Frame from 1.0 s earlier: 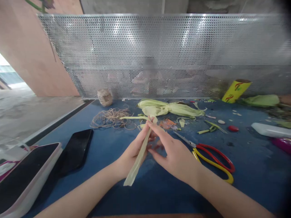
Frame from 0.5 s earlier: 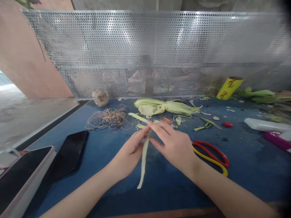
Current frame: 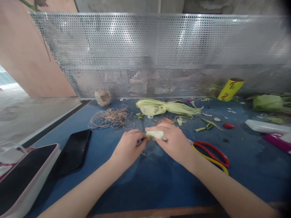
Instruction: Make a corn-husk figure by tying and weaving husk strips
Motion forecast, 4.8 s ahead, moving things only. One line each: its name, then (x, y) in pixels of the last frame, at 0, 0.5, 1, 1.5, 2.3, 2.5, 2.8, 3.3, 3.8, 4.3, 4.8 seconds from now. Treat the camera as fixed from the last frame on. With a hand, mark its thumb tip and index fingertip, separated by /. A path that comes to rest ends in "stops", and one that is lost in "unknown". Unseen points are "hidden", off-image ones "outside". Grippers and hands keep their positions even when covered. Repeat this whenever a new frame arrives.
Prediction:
knotted pale green corn-husk strips: (152, 135) (151, 121) (153, 126) (150, 133) (151, 133) (151, 134) (146, 133) (148, 136) (150, 136) (150, 134) (150, 131)
left hand: (148, 139)/(149, 143) (142, 137)/(152, 120) (145, 134)/(147, 131) (153, 142)/(156, 136) (150, 140)/(155, 145) (152, 141)/(157, 144) (149, 140)/(157, 133) (159, 152)/(159, 130) (155, 145)/(155, 145) (155, 146)/(158, 142) (153, 146)/(155, 134)
right hand: (154, 134)/(147, 131) (154, 130)/(153, 127) (159, 131)/(155, 133) (158, 136)/(152, 138) (158, 137)/(155, 132) (158, 137)/(153, 134) (155, 144)/(146, 137) (155, 139)/(156, 144) (155, 139)/(154, 139) (155, 138)/(151, 133) (153, 140)/(151, 127)

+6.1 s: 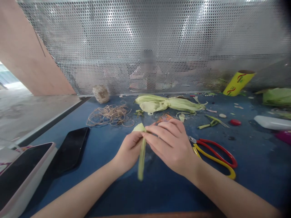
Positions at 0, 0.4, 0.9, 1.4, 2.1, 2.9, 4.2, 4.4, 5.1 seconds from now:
knotted pale green corn-husk strips: (143, 131) (149, 133) (146, 130) (146, 123) (144, 124) (146, 122) (145, 124) (148, 124) (150, 126)
left hand: (151, 136)/(154, 141) (154, 141)/(157, 146) (148, 132)/(163, 135) (140, 126)/(145, 125) (137, 118)/(144, 121) (140, 118)/(141, 119) (146, 130)/(140, 127) (147, 132)/(148, 125) (158, 143)/(150, 129)
right hand: (151, 140)/(142, 135) (161, 124)/(153, 126) (148, 132)/(147, 129) (149, 127)/(150, 125) (148, 120)/(154, 124) (152, 119)/(156, 121) (147, 127)/(151, 122) (148, 130)/(153, 123) (149, 133)/(155, 128)

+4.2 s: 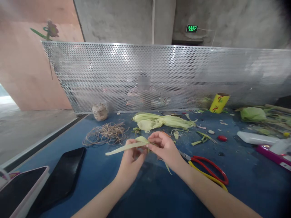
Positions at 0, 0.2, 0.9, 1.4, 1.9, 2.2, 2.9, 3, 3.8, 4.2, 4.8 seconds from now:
knotted pale green corn-husk strips: (145, 143) (147, 144) (150, 145) (151, 146) (150, 146) (150, 148) (145, 141) (145, 142) (145, 142) (146, 150) (152, 161)
left hand: (146, 149)/(140, 146) (147, 151)/(147, 144) (157, 162)/(149, 148) (159, 158)/(158, 148) (154, 154)/(156, 148) (150, 157)/(153, 150) (147, 145)/(152, 139) (148, 146)/(152, 139) (147, 150)/(151, 144) (148, 154)/(150, 156) (156, 165)/(155, 175)
right hand: (147, 146)/(150, 141) (147, 149)/(152, 142) (149, 151)/(153, 147) (151, 145)/(153, 146) (158, 148)/(154, 146) (159, 150)/(156, 151) (150, 157)/(142, 151) (151, 156)/(143, 149) (152, 150)/(150, 150) (152, 161)/(144, 149) (154, 173)/(146, 155)

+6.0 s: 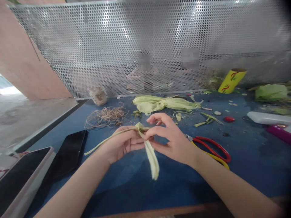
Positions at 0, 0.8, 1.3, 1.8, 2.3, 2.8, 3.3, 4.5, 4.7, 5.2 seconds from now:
knotted pale green corn-husk strips: (140, 130) (143, 130) (144, 132) (143, 135) (145, 138) (148, 148) (147, 141) (148, 139) (149, 142) (146, 142)
left hand: (143, 135)/(147, 133) (150, 133)/(150, 134) (151, 136)/(151, 137) (149, 140)/(148, 143) (150, 143)/(150, 148) (154, 162)/(150, 165) (153, 150)/(149, 156) (151, 142)/(147, 148) (152, 144)/(149, 149) (152, 152)/(148, 157)
right hand: (149, 142)/(147, 142) (151, 131)/(148, 132) (151, 132)/(150, 133) (158, 136)/(156, 114) (154, 141)/(152, 141) (150, 154)/(152, 151) (149, 142)/(149, 135) (164, 144)/(168, 146) (161, 147)/(163, 150) (157, 142)/(147, 147)

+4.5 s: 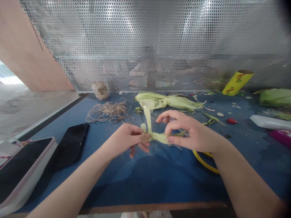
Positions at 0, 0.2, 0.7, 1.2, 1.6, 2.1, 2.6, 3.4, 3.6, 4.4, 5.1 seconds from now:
knotted pale green corn-husk strips: (151, 135) (151, 137) (148, 137) (150, 141) (150, 136) (152, 129) (152, 132) (152, 132) (156, 134) (155, 137) (154, 142)
left hand: (153, 138)/(149, 143) (154, 140)/(151, 145) (154, 148)/(150, 152) (156, 145)/(152, 148) (155, 143)/(152, 147) (155, 135)/(153, 142) (155, 136)/(152, 146) (152, 128)/(148, 143) (155, 132)/(151, 146) (158, 136)/(152, 148) (158, 133)/(155, 147)
right hand: (167, 140)/(170, 143) (164, 143)/(166, 146) (160, 139)/(150, 142) (155, 134)/(148, 134) (154, 135)/(153, 137) (156, 128)/(157, 128) (155, 129)/(153, 129) (157, 122)/(160, 134) (152, 125)/(156, 137) (161, 128)/(145, 129) (157, 139)/(156, 143)

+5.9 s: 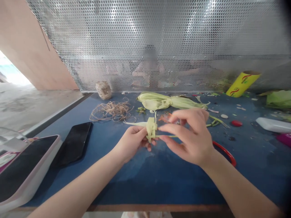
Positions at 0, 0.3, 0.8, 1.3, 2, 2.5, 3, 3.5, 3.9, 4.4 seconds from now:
knotted pale green corn-husk strips: (151, 129) (145, 125) (139, 119) (151, 123) (160, 121) (149, 130) (155, 122) (161, 120) (160, 123) (160, 126)
left hand: (155, 126)/(157, 137) (149, 121)/(154, 123) (140, 117)/(146, 117) (152, 124)/(158, 128) (142, 123)/(145, 110) (136, 111)/(135, 117) (156, 133)/(154, 132) (156, 138)/(153, 148) (151, 136)/(149, 141) (149, 130)/(144, 131)
right hand: (162, 139)/(163, 137) (148, 139)/(155, 143) (150, 143)/(155, 157) (147, 132)/(149, 112) (158, 119)/(158, 122) (150, 131)/(149, 138) (154, 126)/(150, 126) (156, 123)/(154, 124) (153, 128)/(153, 128) (152, 132)/(152, 132)

